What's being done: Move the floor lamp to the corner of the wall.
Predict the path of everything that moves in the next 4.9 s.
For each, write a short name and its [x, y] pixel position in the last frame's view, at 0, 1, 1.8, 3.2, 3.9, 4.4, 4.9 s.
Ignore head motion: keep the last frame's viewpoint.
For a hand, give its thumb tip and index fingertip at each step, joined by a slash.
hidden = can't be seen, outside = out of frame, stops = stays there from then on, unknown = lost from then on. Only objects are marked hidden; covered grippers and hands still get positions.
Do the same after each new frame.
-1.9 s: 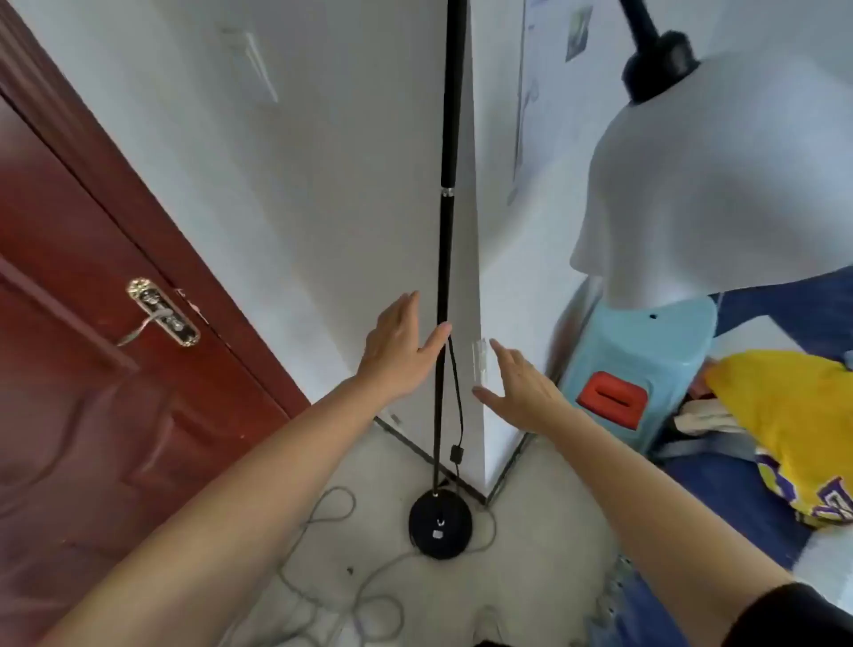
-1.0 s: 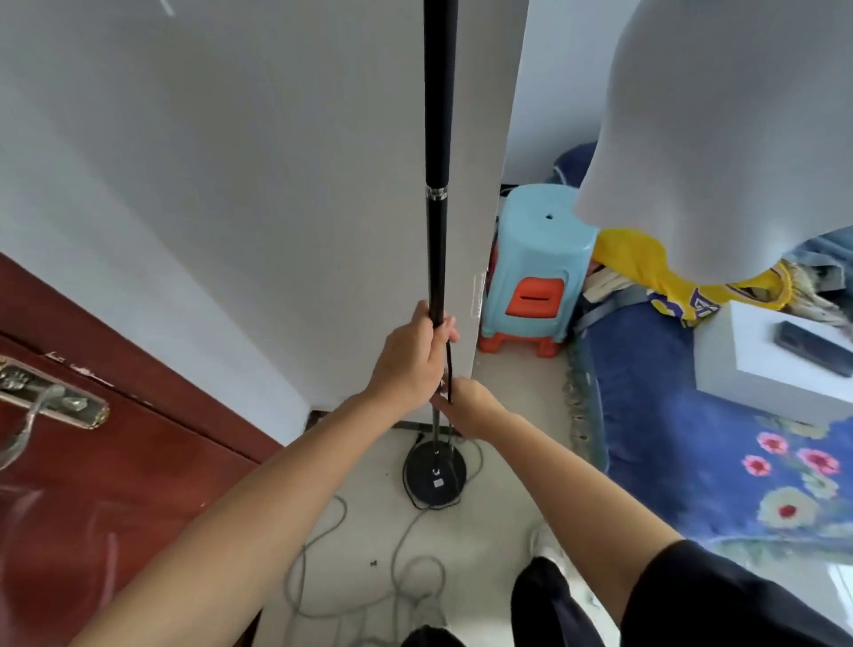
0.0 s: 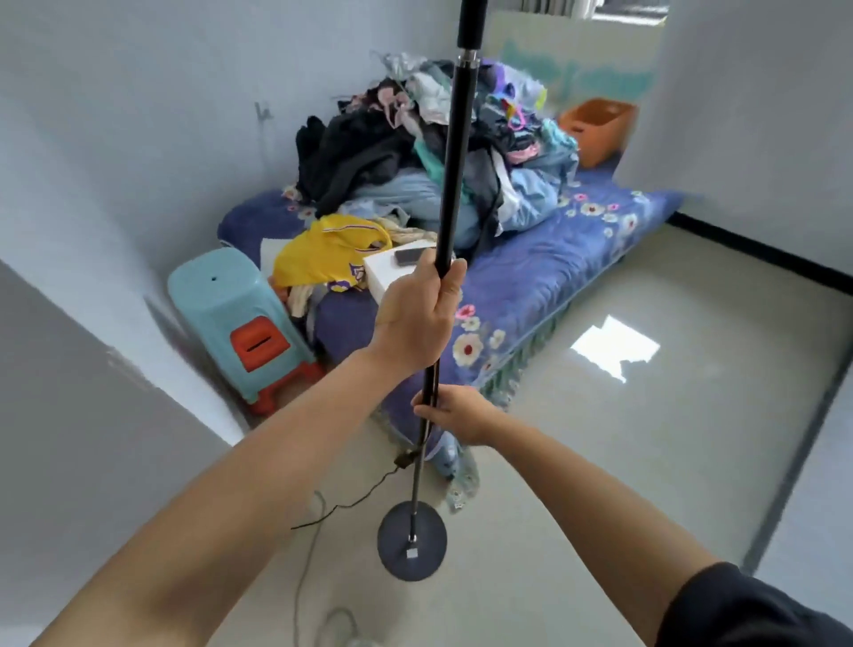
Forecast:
black floor lamp with white shade: [448, 220] outside outside outside outside outside outside
black power cord with inline switch: [405, 459] [726, 343] [806, 252] outside outside outside outside
left hand: [458, 259]/[447, 282] outside outside outside outside outside outside
right hand: [418, 411]/[416, 410] [771, 280]/[769, 293] outside outside outside outside outside

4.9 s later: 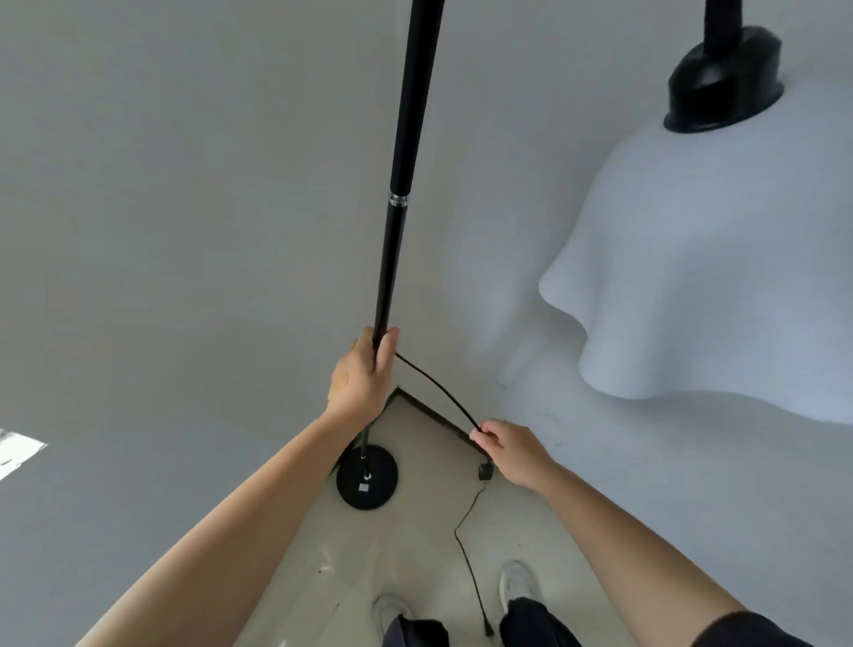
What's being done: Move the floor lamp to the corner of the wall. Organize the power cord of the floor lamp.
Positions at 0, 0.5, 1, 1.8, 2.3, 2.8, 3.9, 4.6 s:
black floor lamp with white shade: [386, 287] [388, 307] stops
black power cord with inline switch: [485, 470] [512, 546] [612, 585] [573, 497] [538, 446] [539, 452] [589, 468] [555, 489]
left hand: [389, 330]/[385, 352] [470, 419]/[480, 423] [546, 441]/[567, 451] [456, 344]/[464, 357] [526, 420]/[511, 452] [485, 400]/[479, 403] [568, 450]/[568, 464] [513, 442]/[537, 472]
right hand: [474, 434]/[486, 453] [489, 487]/[479, 500] [594, 612]/[590, 596] [573, 519]/[599, 548] [557, 477]/[547, 490] [624, 547]/[624, 576] [658, 547]/[643, 572] [660, 564]/[656, 607]

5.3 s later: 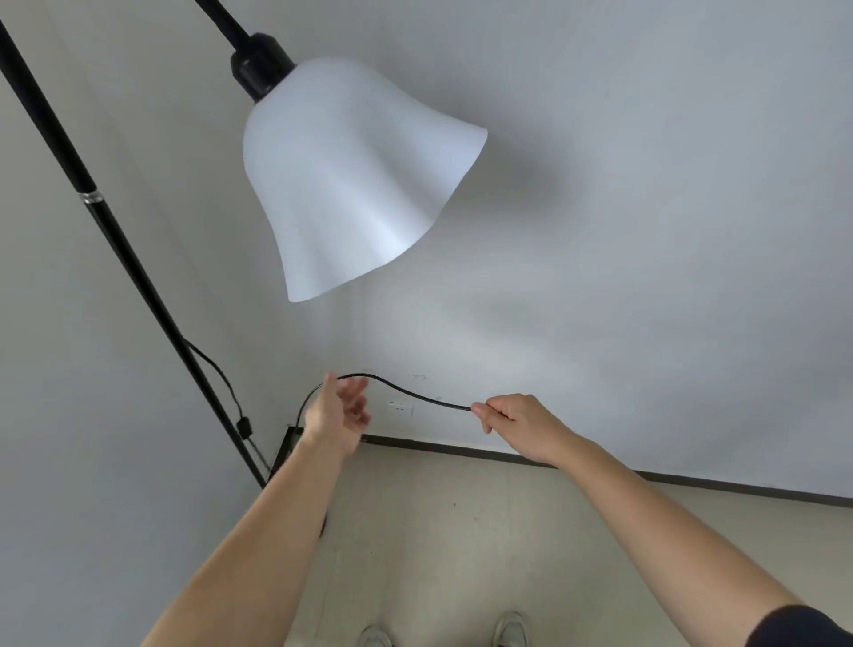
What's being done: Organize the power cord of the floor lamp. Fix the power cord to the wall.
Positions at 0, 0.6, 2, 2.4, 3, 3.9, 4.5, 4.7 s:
black power cord with inline switch: [360, 375] [406, 406] [350, 420] [339, 421] [296, 459] [331, 402] [329, 400] [342, 406]
left hand: [342, 375]/[359, 382] [392, 396]/[399, 397] [375, 399]/[374, 400] [365, 391]/[369, 393] [362, 374]/[364, 376] [363, 370]/[360, 368] [364, 369]/[365, 373] [374, 372]/[379, 379]
right hand: [475, 403]/[491, 436] [479, 431]/[487, 458] [389, 409]/[387, 411] [387, 398]/[384, 399] [375, 376]/[375, 378] [381, 379]/[381, 379] [396, 391]/[396, 392] [403, 391]/[401, 395]

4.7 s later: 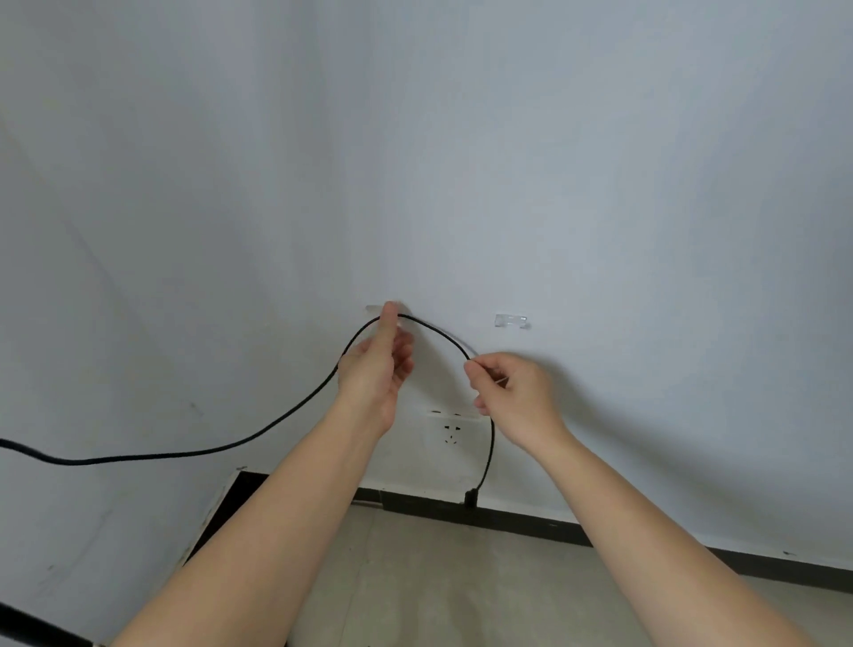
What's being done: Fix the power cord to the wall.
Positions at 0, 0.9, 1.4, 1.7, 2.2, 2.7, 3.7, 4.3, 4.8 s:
black power cord with inline switch: [313, 394] [334, 366] [334, 364] [331, 365] [342, 359] [343, 356] [351, 345] stops
left hand: [398, 309]/[409, 333] [461, 320]/[462, 325] [460, 333]/[459, 338] [460, 336]/[457, 338] [463, 329]/[464, 331] [463, 328]/[466, 329] [548, 380]/[543, 385] [542, 379]/[537, 387] [542, 383]/[535, 389]
right hand: [468, 364]/[465, 372] [533, 323]/[525, 329] [530, 327]/[521, 338] [521, 304]/[522, 313] [536, 374]/[530, 381] [534, 433]/[550, 424] [561, 428]/[561, 422] [554, 421]/[553, 424] [548, 418]/[545, 423]

